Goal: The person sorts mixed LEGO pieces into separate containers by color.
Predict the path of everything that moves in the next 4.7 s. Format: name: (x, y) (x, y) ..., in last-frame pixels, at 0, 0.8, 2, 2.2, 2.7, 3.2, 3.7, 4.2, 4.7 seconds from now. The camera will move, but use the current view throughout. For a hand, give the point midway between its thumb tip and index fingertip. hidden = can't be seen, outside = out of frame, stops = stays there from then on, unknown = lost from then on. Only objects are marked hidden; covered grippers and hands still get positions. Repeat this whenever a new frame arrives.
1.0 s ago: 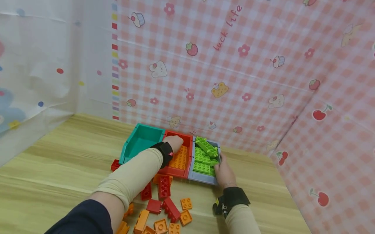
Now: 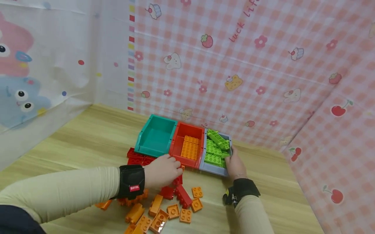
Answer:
small orange brick: hidden (178, 163) hidden hidden hidden (177, 150) hidden hidden hidden
left hand: (176, 175) (176, 165) (183, 141) (184, 138) (187, 145) (167, 167) (181, 151) stops

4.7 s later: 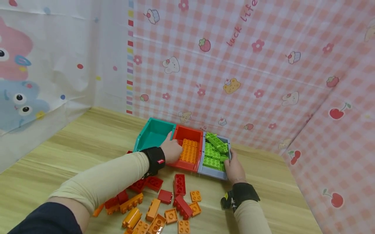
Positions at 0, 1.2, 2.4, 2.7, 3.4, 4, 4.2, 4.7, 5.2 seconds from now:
long narrow orange brick: (131, 203) (152, 184) (174, 140) (178, 132) (179, 140) stops
orange rectangular brick: hidden hidden hidden hidden (110, 207) (110, 207) (110, 207) (114, 207) (131, 215)
tall red brick: (111, 203) (111, 203) (111, 203) (111, 203) (111, 203) (123, 195) (156, 215) stops
red rectangular brick: (122, 197) (122, 197) (122, 197) (122, 197) (122, 197) (134, 193) (143, 195) stops
left hand: (178, 152) (153, 183) (178, 143) (182, 142) (149, 182) (126, 191) (116, 196) (117, 200) (130, 212)

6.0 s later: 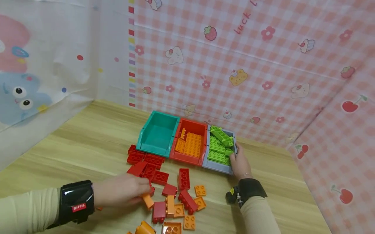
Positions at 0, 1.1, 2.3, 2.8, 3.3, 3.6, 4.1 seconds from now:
orange rectangular brick: (148, 200) (189, 131) (195, 135) stops
orange rectangular brick: (171, 206) (171, 206) (171, 206) (171, 206) (176, 208) (179, 206) (195, 146)
left hand: (150, 191) (187, 132) (187, 134) (189, 135) (181, 204) (184, 200) (194, 149)

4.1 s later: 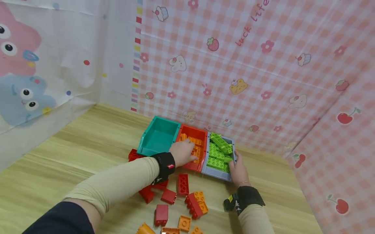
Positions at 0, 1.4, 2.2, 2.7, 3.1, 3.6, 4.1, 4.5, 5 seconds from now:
square orange brick: (199, 196) (203, 199) hidden hidden (198, 155) stops
square orange brick: (203, 208) (203, 208) (203, 208) (203, 208) (198, 190) (192, 171) (187, 153) (181, 154) (181, 154)
left hand: (194, 155) (199, 195) (195, 150) unknown

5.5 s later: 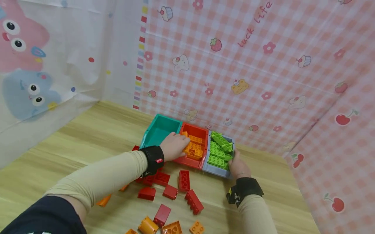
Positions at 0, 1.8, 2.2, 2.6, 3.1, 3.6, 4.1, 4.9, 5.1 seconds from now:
small orange brick: hidden (177, 222) (185, 136) (183, 150) (183, 150) (183, 150) hidden hidden hidden
small orange brick: (131, 232) (131, 232) (131, 232) (131, 232) hidden hidden hidden (184, 152) (184, 152)
curved orange brick: (148, 226) (148, 226) (148, 226) (148, 226) (152, 227) (164, 213) stops
left hand: (186, 150) (178, 200) (184, 142) (172, 179) (145, 232) unknown

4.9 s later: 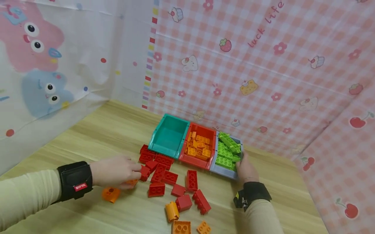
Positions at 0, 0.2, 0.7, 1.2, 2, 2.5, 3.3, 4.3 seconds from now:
square orange brick: (132, 182) (132, 182) (147, 180) (209, 142) (203, 144) stops
round orange piece: (111, 194) (111, 194) (111, 194) (111, 194) (111, 194) (114, 191) (195, 142) (193, 143)
left hand: (137, 180) (130, 181) (146, 176) (206, 142) (163, 161) (120, 187) (193, 141) (174, 200)

